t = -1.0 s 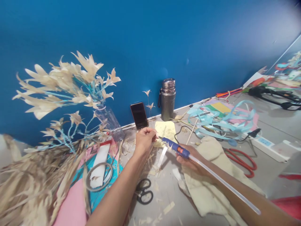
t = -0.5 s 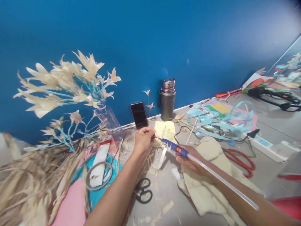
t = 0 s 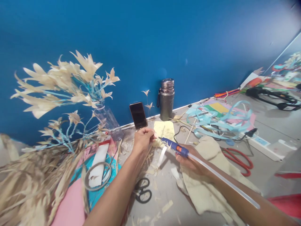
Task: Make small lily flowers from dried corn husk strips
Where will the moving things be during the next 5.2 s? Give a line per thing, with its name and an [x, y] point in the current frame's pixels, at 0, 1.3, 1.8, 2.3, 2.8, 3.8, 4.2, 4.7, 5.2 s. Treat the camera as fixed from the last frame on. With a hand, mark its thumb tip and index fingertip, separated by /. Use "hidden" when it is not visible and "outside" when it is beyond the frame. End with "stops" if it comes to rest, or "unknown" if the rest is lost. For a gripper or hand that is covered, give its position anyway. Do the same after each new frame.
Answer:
blue hot glue gun: [177, 148] [182, 138] [183, 138] [184, 137] [188, 147] [181, 153] [180, 152] [175, 152] [173, 154]
small corn husk flower: [155, 136] [152, 136] [156, 126] [149, 126] [153, 134] [157, 139] [155, 137] [152, 135] [158, 135]
left hand: [156, 131]/[154, 132] [153, 131]/[152, 132] [155, 129]/[155, 129] [151, 125]/[146, 127] [155, 132]/[151, 132] [157, 134]/[155, 135] [154, 132]/[152, 133] [153, 130]/[151, 132] [159, 132]/[159, 133]
right hand: [175, 155]/[179, 158] [182, 144]/[184, 153] [179, 143]/[182, 148] [180, 142]/[181, 145] [181, 153]/[184, 157] [175, 159]/[184, 161] [175, 159]/[183, 161] [180, 157]/[180, 153] [159, 136]/[163, 140]

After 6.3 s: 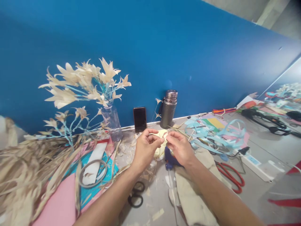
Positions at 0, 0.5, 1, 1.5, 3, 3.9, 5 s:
left hand: [165, 139]/[158, 133] [167, 141]/[159, 134] [166, 140]/[159, 134] [166, 141]/[160, 135] [161, 137]/[160, 136] [164, 139]/[162, 140] [162, 139]/[161, 140]

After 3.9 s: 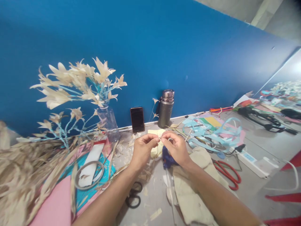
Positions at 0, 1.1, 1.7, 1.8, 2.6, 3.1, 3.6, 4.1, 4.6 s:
right hand: [163, 139]/[162, 142] [161, 140]/[160, 143] [161, 139]/[158, 141] [162, 138]/[160, 139] [164, 136]/[164, 139] [162, 138]/[163, 140] [163, 134]/[162, 140] [165, 132]/[162, 139] [165, 132]/[161, 141]

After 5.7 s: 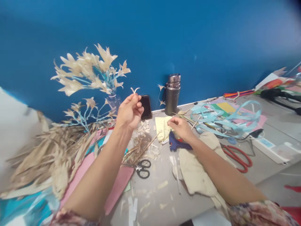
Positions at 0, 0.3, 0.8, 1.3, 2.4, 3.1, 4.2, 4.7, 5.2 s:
small corn husk flower: [135, 92] [132, 119] [131, 143] [135, 144] [141, 151] [141, 151] [141, 154] [143, 156] [140, 150]
small corn husk petal: hidden hidden hidden [148, 140] [145, 152] [143, 155] [140, 158] [141, 161] [143, 157]
left hand: [140, 94]/[137, 95] [134, 124]/[131, 125] [132, 145]/[130, 145] [135, 148]/[133, 148] [142, 156]/[139, 155] [143, 155]/[142, 156] [141, 157]/[141, 158] [144, 159]/[143, 160] [142, 155]/[140, 155]
right hand: [168, 123]/[168, 125] [167, 130]/[165, 131] [161, 131]/[160, 132] [148, 140]/[150, 140] [143, 153]/[145, 153] [143, 154]/[144, 153] [144, 157]/[145, 157] [143, 158]/[146, 158] [144, 156]/[150, 158]

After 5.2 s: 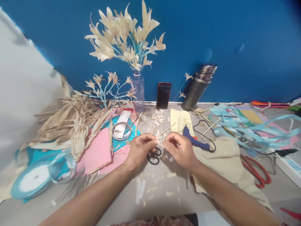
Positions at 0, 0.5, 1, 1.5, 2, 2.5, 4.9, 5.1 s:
blue hot glue gun: [192, 140] [192, 140] [192, 138] [191, 137] [213, 122] [209, 123] [204, 126] [204, 124]
small corn husk flower: [158, 136] [153, 132] [156, 126] [171, 115] [172, 115] [181, 113] stops
left hand: [159, 141]/[156, 141] [158, 139]/[154, 140] [160, 129]/[154, 130] [176, 114]/[171, 114] [173, 116]/[171, 115] [183, 113]/[178, 114] stops
right hand: [162, 142]/[167, 146] [160, 142]/[161, 144] [178, 133]/[178, 134] [192, 144]/[193, 140] [208, 129]/[202, 125] [207, 129]/[197, 130] [201, 132]/[200, 142] [201, 130]/[196, 130]

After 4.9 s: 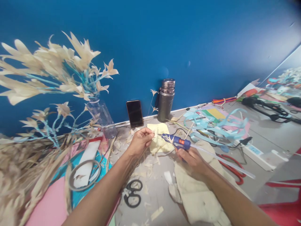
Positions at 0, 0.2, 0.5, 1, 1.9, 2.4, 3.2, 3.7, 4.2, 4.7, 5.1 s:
blue hot glue gun: [179, 142] [177, 140] [174, 146] [172, 160] stops
small corn husk flower: [156, 134] [155, 133] [154, 134] [157, 130] [167, 138] [167, 138] [166, 138] [167, 138] [169, 138] [169, 140] [168, 140]
left hand: [157, 135]/[152, 135] [156, 134]/[151, 135] [154, 135]/[150, 134] [161, 133]/[155, 133] [169, 140]/[163, 138] [169, 142]/[166, 140] [170, 138]/[166, 144] [170, 141]/[164, 140] [172, 140]/[166, 142] [170, 140]/[167, 141] [171, 141]/[170, 142]
right hand: [177, 149]/[180, 159] [177, 146]/[173, 147] [172, 152]/[174, 150] [175, 143]/[172, 144] [171, 135]/[172, 135] [170, 135]/[170, 136] [169, 137]/[168, 138] [172, 138]/[171, 140] [172, 138]/[172, 139] [171, 140]/[171, 142] [171, 140]/[172, 143]

